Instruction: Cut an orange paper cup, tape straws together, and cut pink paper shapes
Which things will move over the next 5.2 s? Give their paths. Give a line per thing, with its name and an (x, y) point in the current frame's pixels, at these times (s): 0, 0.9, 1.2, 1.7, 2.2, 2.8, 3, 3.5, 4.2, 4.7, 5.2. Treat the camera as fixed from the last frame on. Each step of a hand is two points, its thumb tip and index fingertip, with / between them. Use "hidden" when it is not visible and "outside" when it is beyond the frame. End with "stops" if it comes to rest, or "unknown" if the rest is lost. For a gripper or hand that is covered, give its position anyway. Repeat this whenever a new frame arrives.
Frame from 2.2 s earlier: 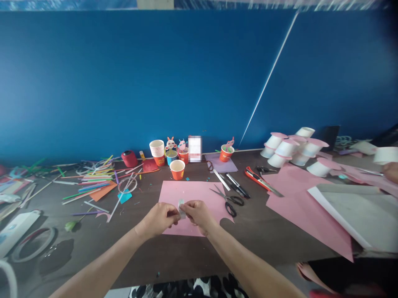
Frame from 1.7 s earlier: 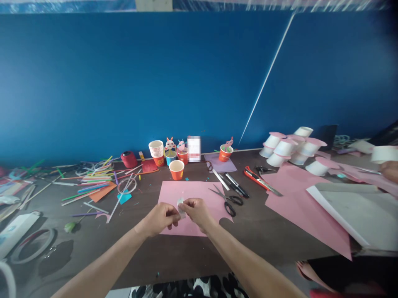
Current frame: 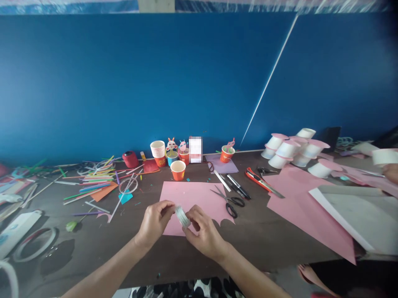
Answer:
small clear tape roll: (182, 217) (186, 217) (187, 217) (190, 224) (188, 224) (187, 220) (187, 220) (181, 215) (179, 210) (180, 213) (184, 194)
bundle of translucent white straws: hidden hidden hidden (159, 235) (162, 240) (160, 240) (161, 238) (155, 235) (158, 231) (160, 235) (167, 239)
black-handled scissors: (229, 201) (229, 201) (229, 201) (229, 201) (229, 201) (229, 201) (229, 201) (229, 201) (182, 242) (177, 238) (176, 231)
left hand: (176, 207)/(177, 209) (175, 204)/(176, 207) (179, 208)/(180, 213) (184, 216)/(185, 219) (183, 220)/(183, 221) (183, 219)/(182, 220) (182, 217)/(180, 221) (177, 211)/(176, 212) (170, 207)/(170, 207) (168, 210)/(168, 209) (171, 212)/(172, 214)
right hand: (188, 227)/(185, 222) (186, 217)/(195, 223) (187, 215)/(194, 223) (185, 209)/(186, 212) (183, 211)/(184, 212) (182, 212)/(183, 213) (181, 212)/(182, 215) (236, 208)/(238, 204) (188, 245)/(182, 262) (182, 237)/(175, 253) (180, 231)/(175, 240)

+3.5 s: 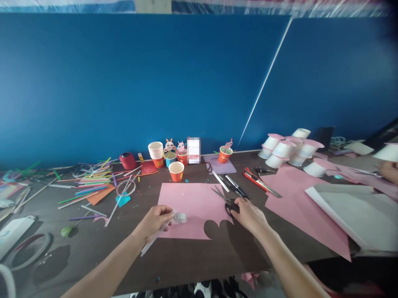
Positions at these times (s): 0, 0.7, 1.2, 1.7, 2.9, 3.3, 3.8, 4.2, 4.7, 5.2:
small clear tape roll: (180, 218) (178, 212) (179, 216) (184, 196) stops
bundle of translucent white straws: (154, 238) (157, 234) (159, 238) (166, 243) (174, 231) (180, 229) (179, 226) (182, 234) (180, 231) (177, 222)
black-handled scissors: (228, 201) (182, 245) (176, 241) (175, 234) (232, 208) stops
left hand: (175, 213)/(175, 214) (169, 209)/(169, 209) (167, 212)/(167, 211) (170, 214)/(170, 217) (172, 208)/(173, 208) (176, 213)/(174, 205) (179, 216)/(174, 202) (183, 221)/(182, 224) (180, 219)/(180, 222) (171, 208)/(174, 213)
right hand: (234, 209)/(236, 205) (188, 248)/(181, 265) (181, 240)/(175, 256) (179, 233)/(174, 243) (191, 206)/(189, 207) (178, 209)/(176, 211) (178, 211)/(178, 214) (178, 208)/(179, 211) (178, 206)/(180, 215) (176, 225)/(181, 228)

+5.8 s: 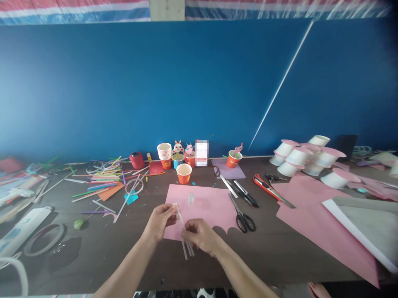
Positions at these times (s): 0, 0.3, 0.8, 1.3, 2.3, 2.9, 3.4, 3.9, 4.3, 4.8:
small clear tape roll: (191, 199) (191, 199) (191, 199) (191, 199) (191, 199) (184, 197) (185, 219) (207, 212) (198, 224) (200, 224)
bundle of translucent white straws: (184, 231) (183, 229) (184, 223) (180, 218) (136, 217) stops
black-handled scissors: (241, 216) (241, 216) (241, 216) (241, 216) (246, 213) (238, 205) stops
pink paper sheet with round cutouts: (200, 211) (200, 211) (200, 211) (200, 211) (200, 211) (197, 213) (191, 209) (189, 211) (190, 209) (192, 209)
left hand: (177, 205)/(178, 210) (180, 207)/(182, 206) (185, 215)/(187, 211) (181, 216)/(182, 212) (164, 216)/(168, 208) (179, 223)/(180, 207) (179, 231)/(176, 214) (177, 236)/(175, 214) (177, 234)/(178, 218) (186, 244)/(193, 240)
right hand: (182, 233)/(185, 238) (180, 231)/(181, 238) (183, 229)/(180, 239) (180, 231)/(179, 242) (254, 219)/(249, 213) (187, 200)/(188, 200) (184, 226)/(182, 210) (207, 219)/(207, 200) (200, 236)/(197, 211) (202, 233)/(197, 216)

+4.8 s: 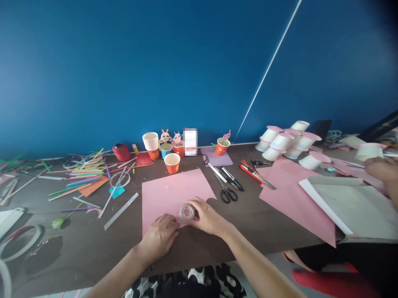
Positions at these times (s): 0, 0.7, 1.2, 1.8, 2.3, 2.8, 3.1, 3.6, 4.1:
small clear tape roll: (187, 212) (187, 214) (185, 214) (179, 214) stops
slim pen with black grip: (226, 178) (226, 178) (226, 178) (226, 178) (226, 175) (200, 214) (202, 238) (212, 228) (249, 198)
left hand: (175, 232)/(182, 227) (173, 229)/(180, 226) (170, 228)/(179, 226) (164, 229)/(174, 226) (162, 229)/(171, 226) (187, 236)/(190, 222) (193, 260)/(193, 256) (198, 251)/(200, 250) (182, 267)/(186, 270)
right hand: (191, 220)/(185, 204) (193, 221)/(186, 207) (205, 219)/(191, 207) (236, 186)/(233, 183) (230, 181)/(230, 181) (200, 225)/(195, 224) (194, 241)/(193, 250) (204, 226)/(200, 238) (244, 191)/(240, 200)

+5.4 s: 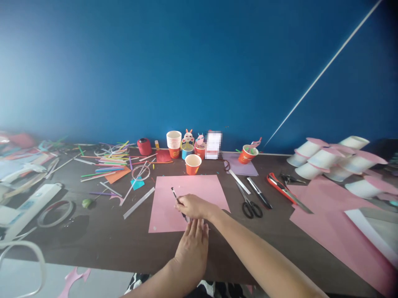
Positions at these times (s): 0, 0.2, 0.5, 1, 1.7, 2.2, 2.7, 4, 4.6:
small clear tape roll: hidden hidden (191, 217) (196, 217) (195, 218) (202, 219) stops
slim pen with black grip: (178, 201) (175, 203) (178, 196) (189, 192) (212, 198) (220, 208) (230, 227) (191, 252) (205, 259)
left hand: (204, 247)/(206, 225) (203, 248)/(206, 223) (204, 248)/(206, 224) (202, 243)/(206, 223) (199, 240)/(206, 221) (196, 223)/(204, 209) (191, 223)/(205, 208) (190, 223)/(207, 217) (192, 223)/(207, 216)
right hand: (176, 206)/(180, 210) (174, 208)/(177, 210) (177, 201)/(180, 205) (186, 194)/(188, 198) (207, 197)/(205, 202) (214, 206)/(210, 209) (220, 225)/(215, 228) (191, 251)/(186, 243) (205, 253)/(198, 249)

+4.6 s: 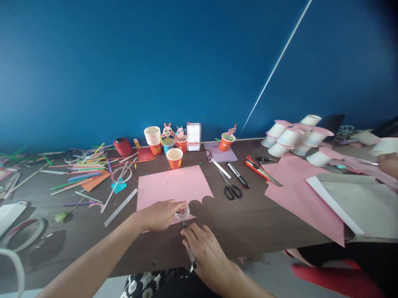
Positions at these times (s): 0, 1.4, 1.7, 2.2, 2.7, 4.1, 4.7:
small clear tape roll: (182, 212) (181, 211) (184, 208) (184, 208) (184, 208) (147, 176) (146, 175)
black-handled scissors: (229, 187) (229, 187) (229, 187) (229, 187) (229, 187) (231, 190) (213, 201)
slim pen with black grip: (189, 247) (215, 223) (208, 203) (200, 207) (203, 216) (236, 186) (236, 186)
left hand: (175, 216)/(190, 206) (176, 205)/(187, 193) (178, 206)/(180, 183) (179, 214)/(178, 185) (182, 227)/(181, 197) (149, 180)/(147, 164) (151, 246)/(154, 233)
right hand: (189, 241)/(183, 239) (207, 218)/(202, 216) (206, 197)/(199, 200) (196, 200)/(190, 207) (190, 212)/(190, 220) (237, 195)/(237, 192) (215, 201)/(212, 198)

